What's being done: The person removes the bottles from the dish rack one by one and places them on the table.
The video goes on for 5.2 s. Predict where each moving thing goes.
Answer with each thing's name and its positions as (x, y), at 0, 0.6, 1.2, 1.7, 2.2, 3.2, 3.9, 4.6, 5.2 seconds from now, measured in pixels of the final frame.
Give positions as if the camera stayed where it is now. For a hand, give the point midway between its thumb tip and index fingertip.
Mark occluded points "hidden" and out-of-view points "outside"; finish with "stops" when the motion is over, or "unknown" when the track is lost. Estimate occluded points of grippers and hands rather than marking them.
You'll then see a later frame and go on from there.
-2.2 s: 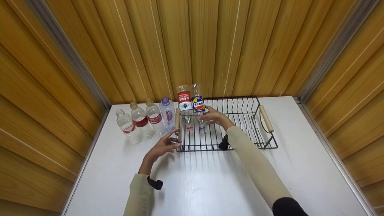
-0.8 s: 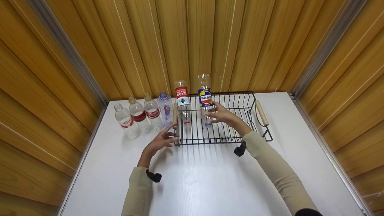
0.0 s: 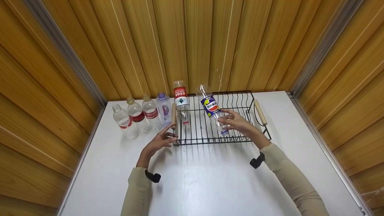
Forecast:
clear Pepsi bottle with blue label: (212, 108) (206, 121) (210, 125) (206, 130) (204, 133) (196, 133) (168, 129) (144, 129) (124, 134)
left hand: (179, 133) (179, 133) (174, 128) (189, 133) (193, 136) (187, 140) (161, 138) (144, 142) (131, 145)
right hand: (223, 117) (224, 121) (228, 124) (225, 126) (223, 129) (241, 120) (269, 114) stops

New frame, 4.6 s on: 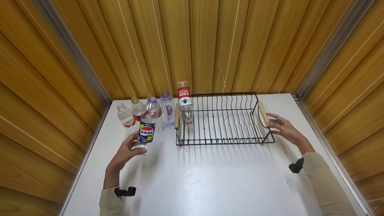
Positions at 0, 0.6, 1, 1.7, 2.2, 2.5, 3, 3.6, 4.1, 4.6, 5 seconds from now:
clear Pepsi bottle with blue label: (147, 129) (128, 133) (119, 141) (119, 143) (118, 140) (117, 137) (116, 133) (115, 128) stops
left hand: (147, 142) (134, 144) (128, 150) (125, 151) (125, 149) (124, 147) (123, 143) (123, 138) (121, 137) (119, 139) (122, 142)

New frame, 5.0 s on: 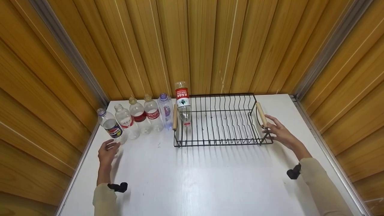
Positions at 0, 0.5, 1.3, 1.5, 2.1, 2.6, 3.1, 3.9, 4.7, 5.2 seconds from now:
clear water bottle with red and white mountain label: (184, 103) (184, 103) (184, 103) (184, 103) (184, 103) (184, 103) (184, 103) (185, 103) (203, 103) (217, 105)
left hand: (119, 143) (138, 139) (169, 133) (175, 133) (180, 136) stops
right hand: (270, 120) (270, 120) (270, 120) (270, 121) (273, 109) (238, 104) (205, 109) (188, 110) (208, 110) (223, 112)

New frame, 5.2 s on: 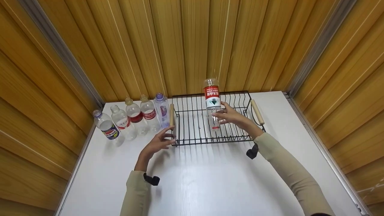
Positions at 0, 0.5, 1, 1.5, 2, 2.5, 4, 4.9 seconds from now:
clear water bottle with red and white mountain label: (213, 103) (214, 106) (205, 118) (207, 124) (203, 131) (203, 134) (170, 119) (142, 128)
left hand: (177, 136) (178, 136) (177, 136) (175, 133) (187, 135) (193, 138) (166, 133) (150, 140)
right hand: (219, 110) (222, 113) (219, 120) (221, 123) (218, 129) (219, 131) (263, 112) (262, 119)

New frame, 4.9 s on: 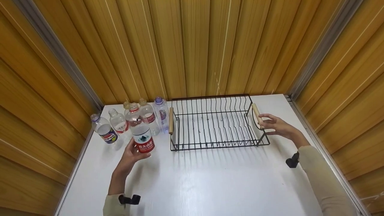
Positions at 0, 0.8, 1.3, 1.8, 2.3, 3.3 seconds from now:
clear water bottle with red and white mountain label: (140, 132) (114, 140) (102, 147) (98, 152) (92, 157) (90, 151)
left hand: (149, 144) (126, 150) (115, 156) (109, 160) (103, 166) (98, 160)

